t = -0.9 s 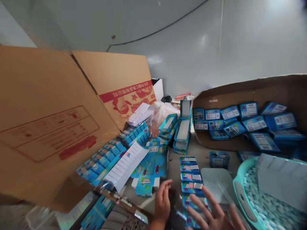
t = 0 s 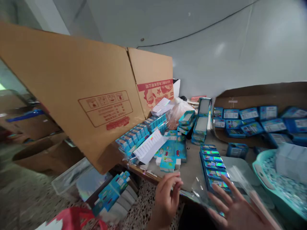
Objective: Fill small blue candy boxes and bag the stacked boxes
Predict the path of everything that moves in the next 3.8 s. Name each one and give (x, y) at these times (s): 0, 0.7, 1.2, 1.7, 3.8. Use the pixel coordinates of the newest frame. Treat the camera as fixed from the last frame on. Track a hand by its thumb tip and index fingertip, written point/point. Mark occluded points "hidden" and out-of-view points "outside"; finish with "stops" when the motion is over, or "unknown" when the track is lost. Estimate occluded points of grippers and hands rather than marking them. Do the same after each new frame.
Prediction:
display pack of blue candy boxes: (214, 170) (214, 170) (214, 170) (214, 170) (226, 209)
clear plastic bag: (233, 201) (222, 160) (225, 166) (211, 157) (207, 169)
left hand: (179, 183)/(182, 180) outside/(215, 176) (258, 212)/(221, 166) (206, 147)/(200, 147) (198, 162)/(192, 162)
right hand: (250, 187)/(223, 177) (194, 137)/(196, 127) unknown

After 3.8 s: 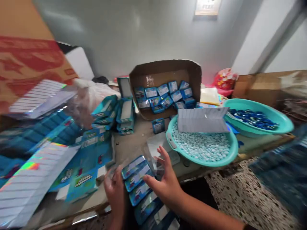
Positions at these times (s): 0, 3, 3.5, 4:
display pack of blue candy boxes: (146, 199) hidden hidden outside
clear plastic bag: (132, 163) hidden hidden (143, 189)

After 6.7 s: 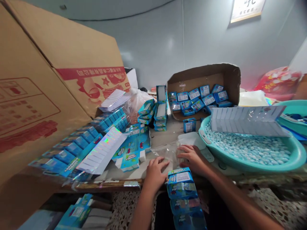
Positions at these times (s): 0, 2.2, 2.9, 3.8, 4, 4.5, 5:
clear plastic bag: (168, 155) (174, 163) (171, 161) (170, 161) (168, 161) (168, 160) (169, 167)
left hand: (168, 170)/(170, 162) (170, 171)/(171, 161) (168, 168)/(169, 171) (167, 173)/(169, 171) (169, 176)/(171, 175) (167, 171)/(166, 172) (163, 188)/(166, 186)

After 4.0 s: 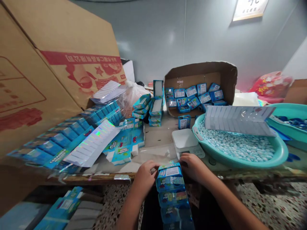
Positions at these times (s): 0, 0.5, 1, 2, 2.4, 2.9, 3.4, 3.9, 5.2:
display pack of blue candy boxes: (174, 201) (174, 201) (174, 196) (180, 198) (185, 199) (192, 200) (193, 199) (198, 199) (202, 212)
clear plastic bag: (161, 156) (160, 155) (161, 161) (154, 180) (159, 179) (160, 189) (193, 165) (190, 153) (186, 164)
left hand: (160, 170)/(163, 169) (158, 165)/(157, 166) (153, 181)/(156, 180) (161, 201)/(166, 204) (167, 201)/(171, 204) (173, 212)/(180, 213) (170, 194)/(178, 188) (178, 167)/(181, 167) (182, 203)/(190, 204)
right hand: (182, 166)/(179, 168) (181, 160)/(180, 163) (186, 168)/(181, 172) (197, 191)/(192, 190) (199, 189)/(197, 184) (199, 176)/(196, 170) (199, 173)/(195, 169) (194, 167)/(192, 153) (202, 173)/(203, 171)

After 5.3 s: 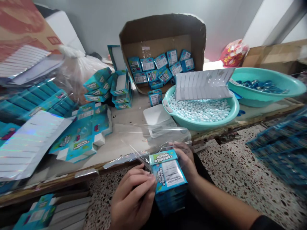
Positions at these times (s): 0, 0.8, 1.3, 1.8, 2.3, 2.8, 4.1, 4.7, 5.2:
display pack of blue candy boxes: (169, 179) (166, 175) (168, 177) (167, 178) (167, 179) (167, 176) (173, 171) (174, 174) (177, 169)
clear plastic bag: (153, 139) (125, 135) (140, 125) (143, 125) (127, 139) (139, 120) (156, 122) (159, 122) (158, 120)
left hand: (151, 183)/(157, 184) (149, 189)/(154, 186) (150, 189)/(157, 187) (149, 193)/(157, 194) (147, 197)/(154, 194) (140, 175)/(143, 173) (160, 172)/(162, 174) (160, 178)/(163, 178) (169, 176)/(171, 171)
right hand: (172, 148)/(173, 146) (177, 152)/(180, 141) (174, 147)/(171, 141) (172, 149)/(169, 148) (166, 142)/(166, 141) (164, 143)/(165, 145) (178, 154)/(174, 151) (176, 155)/(170, 157) (187, 156)/(187, 150)

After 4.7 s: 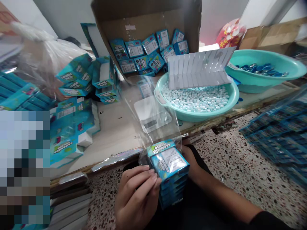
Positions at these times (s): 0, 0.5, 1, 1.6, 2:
display pack of blue candy boxes: (170, 172) (173, 168) (174, 168) (173, 165) (170, 170)
clear plastic bag: (151, 115) (149, 113) (152, 111) (156, 106) (147, 108)
left hand: (154, 178)/(157, 179) (164, 175)/(167, 171) (163, 172)/(167, 171) (162, 170)/(160, 176) (160, 173)/(152, 169)
right hand: (172, 149)/(166, 152) (184, 150)/(184, 144) (190, 151)/(186, 148) (193, 157)/(191, 157) (186, 157)/(185, 156)

